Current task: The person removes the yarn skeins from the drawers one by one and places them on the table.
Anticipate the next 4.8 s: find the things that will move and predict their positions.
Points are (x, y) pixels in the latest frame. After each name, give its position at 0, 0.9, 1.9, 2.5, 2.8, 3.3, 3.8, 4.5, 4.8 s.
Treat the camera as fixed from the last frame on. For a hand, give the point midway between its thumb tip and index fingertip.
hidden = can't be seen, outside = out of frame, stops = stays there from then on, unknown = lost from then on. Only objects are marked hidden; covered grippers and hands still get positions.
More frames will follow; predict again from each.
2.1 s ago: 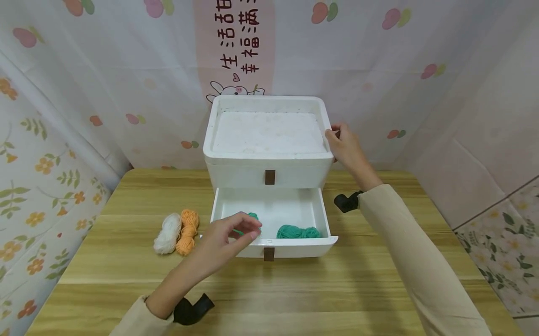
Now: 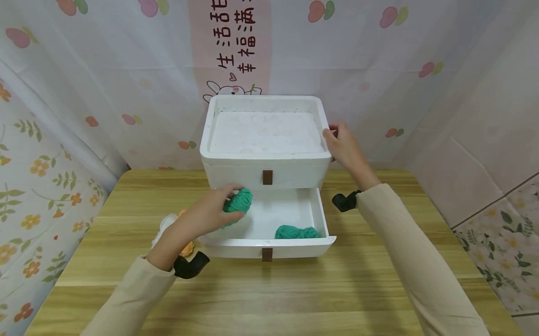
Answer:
green yarn skein: (237, 204) (156, 203) (152, 231) (150, 234) stops
green yarn skein: (297, 233) (297, 233) (297, 233) (297, 233) (297, 233) (297, 233) (297, 233) (297, 230) (291, 223)
left hand: (245, 202) (164, 192) (154, 225) (152, 227) (169, 210) (262, 218) (297, 229) (298, 231) (292, 224)

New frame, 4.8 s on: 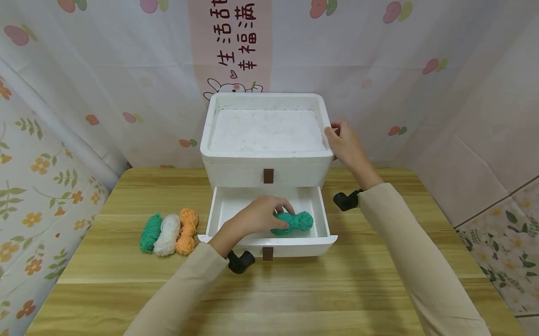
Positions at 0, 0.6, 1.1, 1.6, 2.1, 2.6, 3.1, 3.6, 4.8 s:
green yarn skein: (292, 222) (258, 204) (221, 195) (171, 197) (133, 206) (129, 221) (134, 233) stops
left hand: (293, 223) (260, 203) (221, 194) (170, 194) (130, 203) (124, 219) (132, 229) (133, 229) (186, 225)

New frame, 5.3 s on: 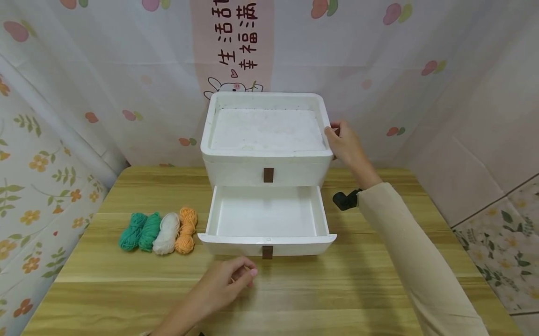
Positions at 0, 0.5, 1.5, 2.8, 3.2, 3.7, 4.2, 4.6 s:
white drawer with brown tab: (268, 227) (268, 226) (267, 225) (268, 205) (267, 201) (267, 198) stops
left hand: (259, 271) (275, 264) (273, 260) (274, 226) (274, 217) (274, 210) (273, 204) (273, 204)

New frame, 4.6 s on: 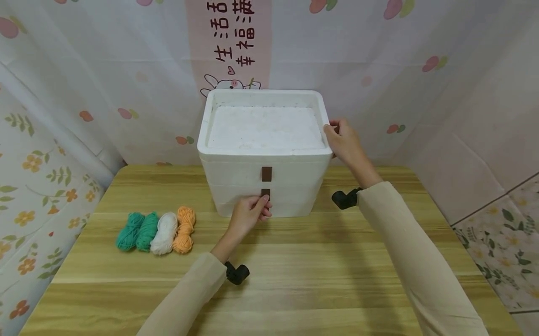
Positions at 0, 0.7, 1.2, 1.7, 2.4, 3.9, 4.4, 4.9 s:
white drawer with brown tab: (271, 210) (271, 210) (266, 210) (265, 211) (265, 218) (266, 237) stops
left hand: (272, 204) (268, 219) (269, 220) (268, 226) (268, 240) (270, 277) (270, 278) (276, 261)

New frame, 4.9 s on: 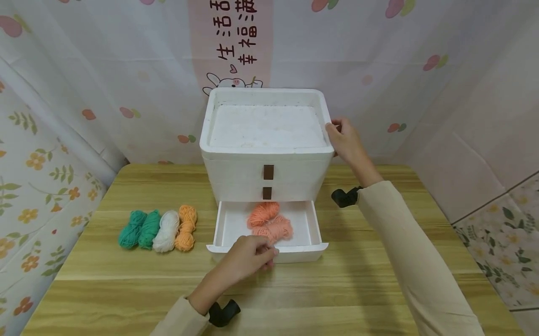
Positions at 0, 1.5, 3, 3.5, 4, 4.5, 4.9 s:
light pink yarn skein: (274, 231) (277, 226) (133, 203) (109, 207) (124, 219) (131, 220) (132, 220)
left hand: (278, 259) (283, 227) (134, 206) (108, 212) (118, 227) (129, 227) (130, 225)

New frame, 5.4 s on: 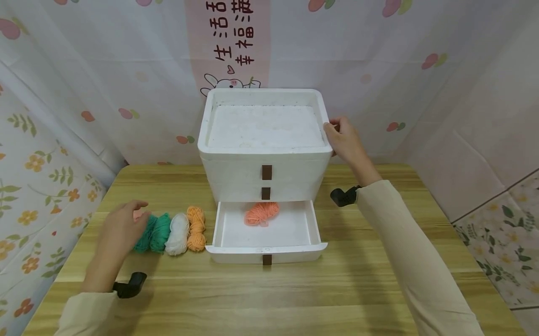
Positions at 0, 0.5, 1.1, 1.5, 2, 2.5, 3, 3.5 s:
coral yarn skein: (261, 214) (261, 214) (261, 214) (268, 211) (273, 220) (274, 223) (274, 226) (239, 217)
left hand: (151, 209) (216, 200) (265, 210) (269, 215) (280, 223) (275, 227) (273, 226) (238, 222)

